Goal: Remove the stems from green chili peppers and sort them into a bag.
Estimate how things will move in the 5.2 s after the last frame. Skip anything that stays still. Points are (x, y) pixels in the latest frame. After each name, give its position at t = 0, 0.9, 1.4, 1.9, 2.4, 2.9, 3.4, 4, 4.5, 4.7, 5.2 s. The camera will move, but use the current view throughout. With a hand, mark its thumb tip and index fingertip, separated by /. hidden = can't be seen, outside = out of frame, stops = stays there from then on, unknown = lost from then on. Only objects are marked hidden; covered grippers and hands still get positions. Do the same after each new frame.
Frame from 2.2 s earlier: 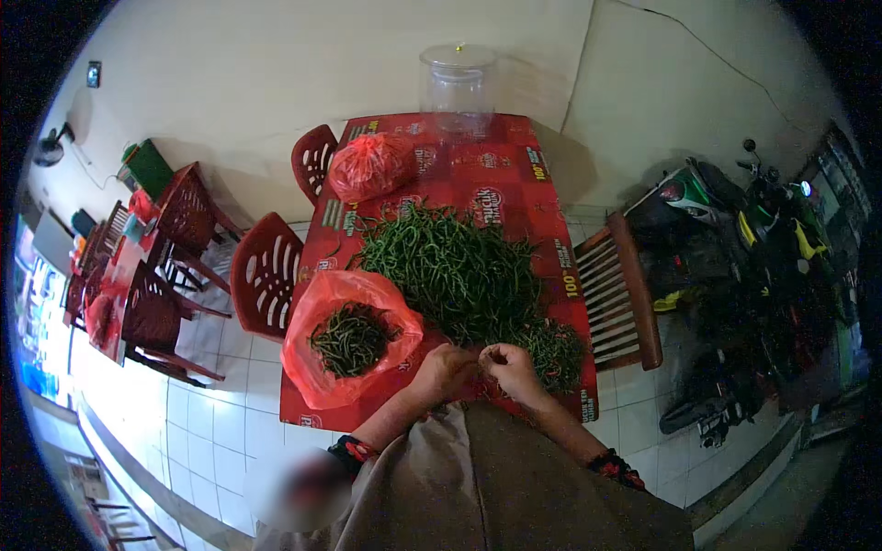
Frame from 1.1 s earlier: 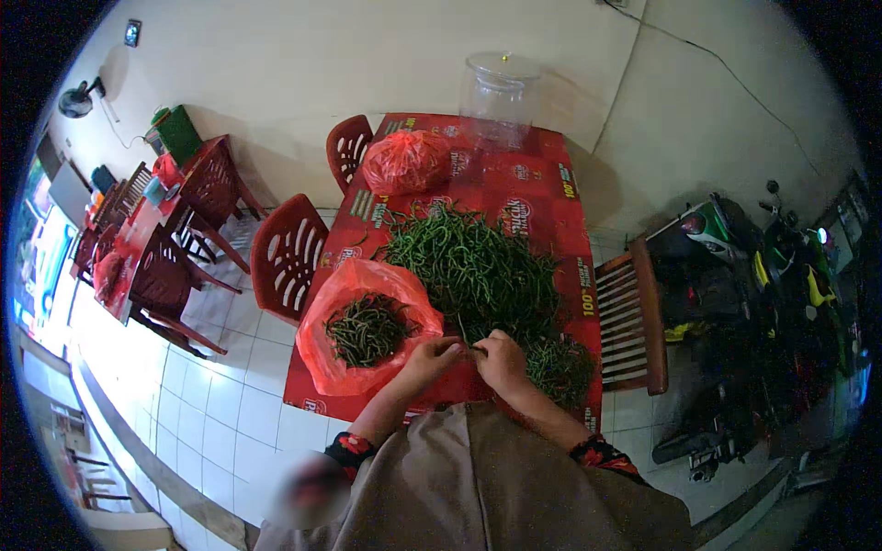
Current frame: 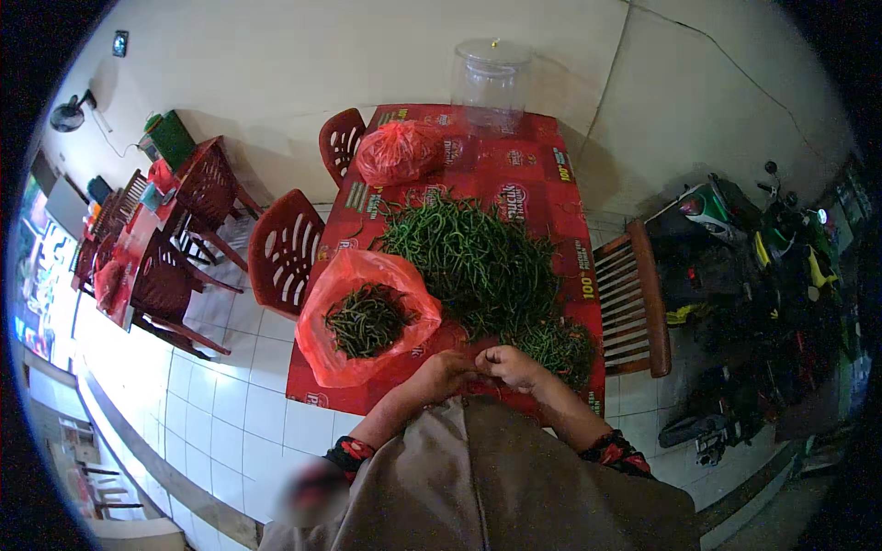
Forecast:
green chili pepper: (473, 366) (447, 342) hidden hidden hidden hidden hidden hidden hidden hidden hidden
green chili pepper: hidden hidden (492, 290) (477, 314) (477, 347) (459, 343) hidden hidden hidden hidden hidden
green chili pepper: hidden hidden hidden hidden hidden hidden hidden (477, 311) (484, 356) (482, 362) hidden
left hand: (470, 378)/(473, 372) (442, 349)/(443, 350) (399, 319)/(383, 299) (481, 320)/(489, 324) (477, 361)/(478, 355) (451, 352)/(450, 350) (386, 316)/(376, 287) (462, 330)/(461, 298) (478, 369)/(485, 356) (475, 371)/(480, 362) (355, 310)/(351, 299)
right hand: (476, 364)/(477, 371) (490, 355)/(488, 352) (494, 297)/(498, 294) (483, 352)/(490, 346) (482, 340)/(482, 346) (493, 350)/(488, 357) (476, 286)/(485, 271) (500, 313)/(505, 304) (490, 357)/(495, 357) (492, 364)/(491, 367) (492, 282)/(485, 273)

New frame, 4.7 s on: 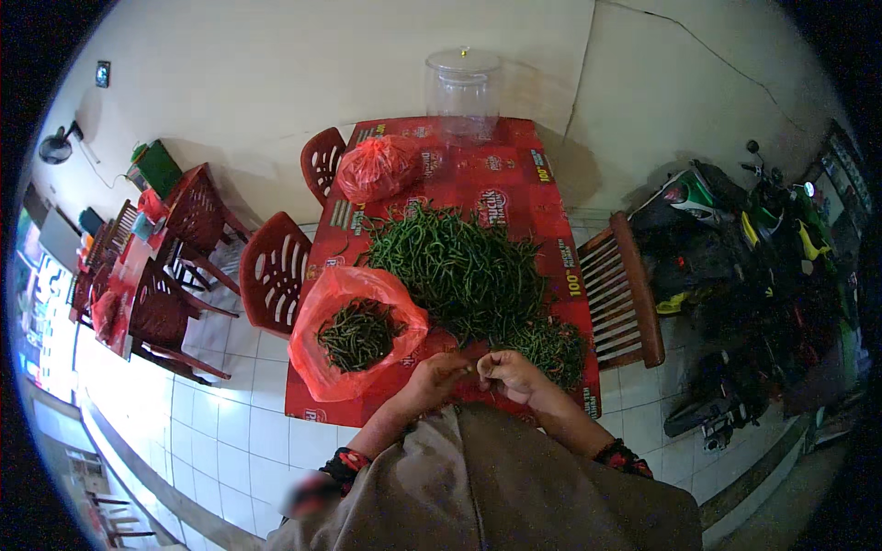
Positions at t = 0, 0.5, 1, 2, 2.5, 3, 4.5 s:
green chili pepper: hidden hidden (481, 297) (467, 337) (387, 328) hidden hidden
green chili pepper: hidden hidden hidden hidden hidden (459, 292) (465, 351)
left hand: (463, 376)/(467, 367) (344, 326)/(339, 315) (397, 339)/(391, 319) (468, 346)/(467, 340) (391, 333)/(396, 336) (403, 336)/(410, 337) (460, 356)/(461, 350)
right hand: (480, 368)/(479, 371) (475, 288)/(468, 280) (477, 300)/(478, 295) (469, 340)/(467, 341) (518, 321)/(521, 312) (458, 293)/(467, 295) (480, 354)/(480, 354)

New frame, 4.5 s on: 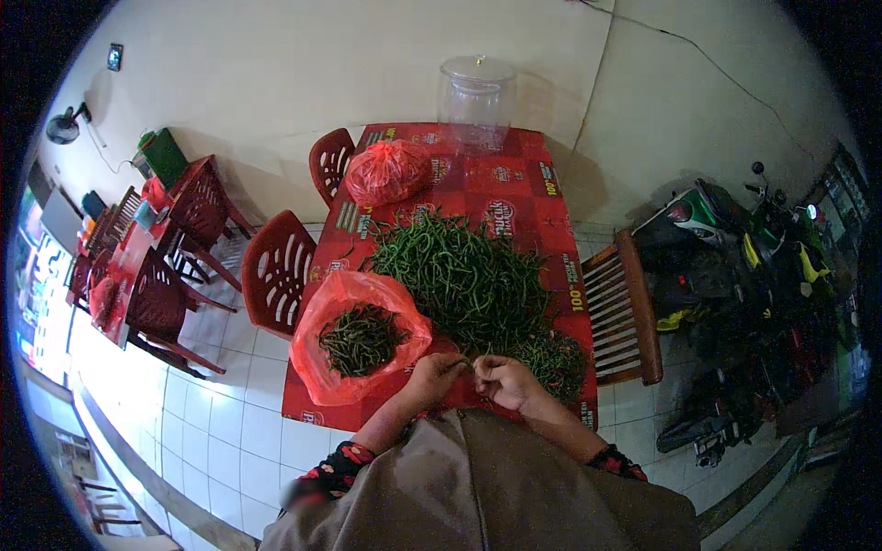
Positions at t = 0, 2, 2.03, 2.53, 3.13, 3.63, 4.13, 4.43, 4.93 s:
green chili pepper: hidden (472, 300) (472, 300) (464, 321) (470, 354) (469, 373) hidden hidden hidden
green chili pepper: hidden hidden hidden hidden hidden hidden hidden (506, 327) (475, 346)
left hand: (463, 367)/(465, 361) (368, 328)/(362, 312) (374, 329)/(366, 311) (461, 330)/(473, 335) (464, 368)/(468, 360) (461, 379)/(470, 370) (372, 332)/(371, 323) (410, 339)/(400, 319) (459, 352)/(468, 351)
right hand: (484, 366)/(483, 365) (475, 306)/(485, 317) (473, 305)/(484, 316) (472, 368)/(475, 366) (481, 349)/(482, 353) (480, 364)/(478, 370) (525, 343)/(528, 329) (505, 329)/(506, 318) (490, 338)/(492, 335)

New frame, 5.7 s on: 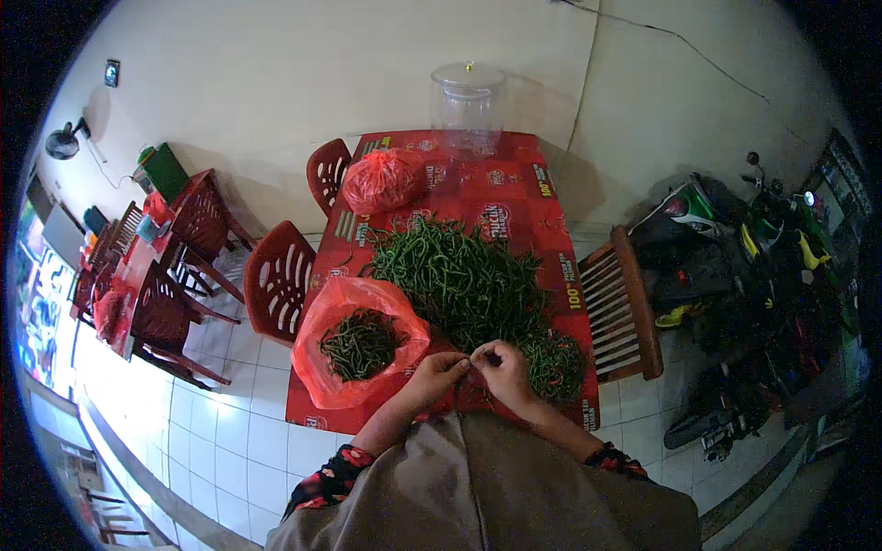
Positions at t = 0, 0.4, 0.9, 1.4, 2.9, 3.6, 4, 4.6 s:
green chili pepper: (469, 360) (448, 359) hidden hidden hidden hidden hidden hidden
green chili pepper: hidden hidden (497, 339) (478, 356) hidden hidden hidden hidden
green chili pepper: hidden hidden hidden hidden hidden (470, 359) (472, 365) (410, 355)
left hand: (468, 366)/(475, 366) (432, 365)/(434, 359) (380, 337)/(365, 320) (472, 348)/(477, 345) (344, 329)/(342, 320) (463, 353)/(466, 351) (468, 369)/(469, 364) (399, 356)/(401, 354)
right hand: (478, 354)/(480, 354) (488, 367)/(489, 361) (494, 340)/(503, 341) (470, 373)/(478, 364) (493, 328)/(496, 315) (473, 364)/(476, 355) (481, 361)/(482, 360) (504, 366)/(504, 362)

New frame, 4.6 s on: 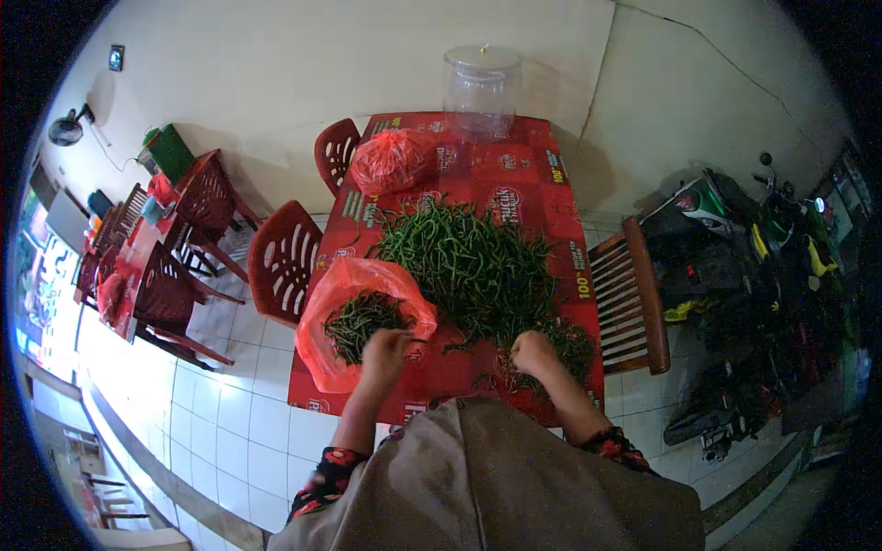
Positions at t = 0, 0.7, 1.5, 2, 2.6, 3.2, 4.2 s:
green chili pepper: hidden (473, 339) (404, 317) hidden hidden hidden hidden
green chili pepper: hidden hidden hidden (465, 404) (452, 398) (453, 365) (427, 353)
left hand: (404, 340)/(406, 338) (450, 347)/(445, 325) (403, 323)/(404, 317) (364, 344)/(348, 329) (453, 409)/(453, 399) (452, 368)/(452, 369) (427, 356)/(431, 357)
right hand: (510, 354)/(510, 349) (495, 333)/(497, 326) (521, 348)/(522, 338) (481, 384)/(474, 376) (461, 412)/(457, 390) (459, 365)/(459, 365) (509, 341)/(511, 335)

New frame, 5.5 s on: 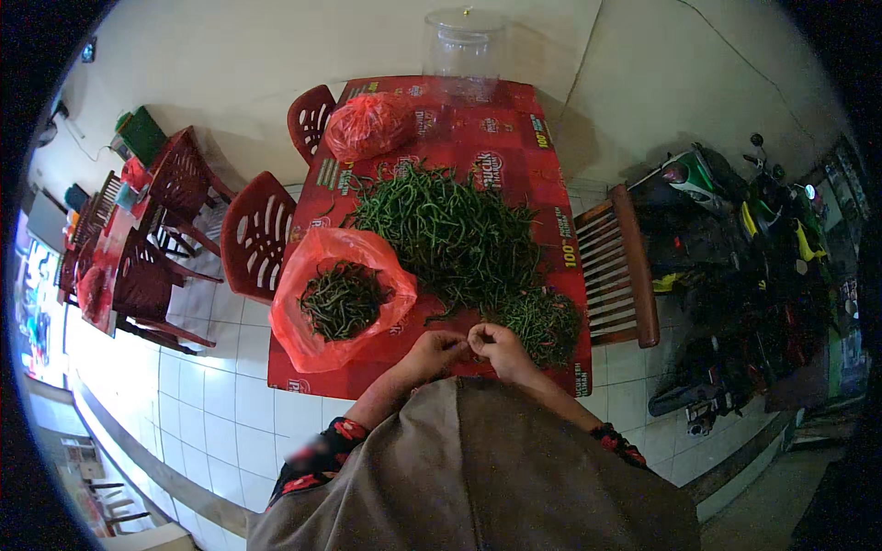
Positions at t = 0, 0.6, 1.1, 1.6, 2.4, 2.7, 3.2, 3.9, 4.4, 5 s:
green chili pepper: (440, 315) (436, 318) (443, 333) (472, 356) hidden hidden hidden hidden hidden hidden
green chili pepper: hidden hidden hidden hidden (457, 224) (456, 257) (468, 313) hidden hidden hidden
green chili pepper: hidden hidden hidden hidden hidden hidden hidden (490, 313) (508, 319) (490, 331)
left hand: (466, 345)/(470, 344) (333, 299)/(323, 282) (428, 340)/(425, 320) (463, 364)/(468, 356) (366, 310)/(356, 291) (417, 307)/(413, 294) (467, 324)/(467, 318) (417, 310)/(401, 275) (491, 331)/(498, 314) (486, 326)/(482, 326)
right hand: (471, 339)/(472, 344) (451, 327)/(454, 314) (455, 335)/(454, 329) (481, 358)/(480, 354) (459, 227)/(465, 221) (473, 267)/(479, 261) (475, 308)/(473, 310) (498, 323)/(496, 324) (504, 336)/(499, 339) (504, 343)/(504, 341)

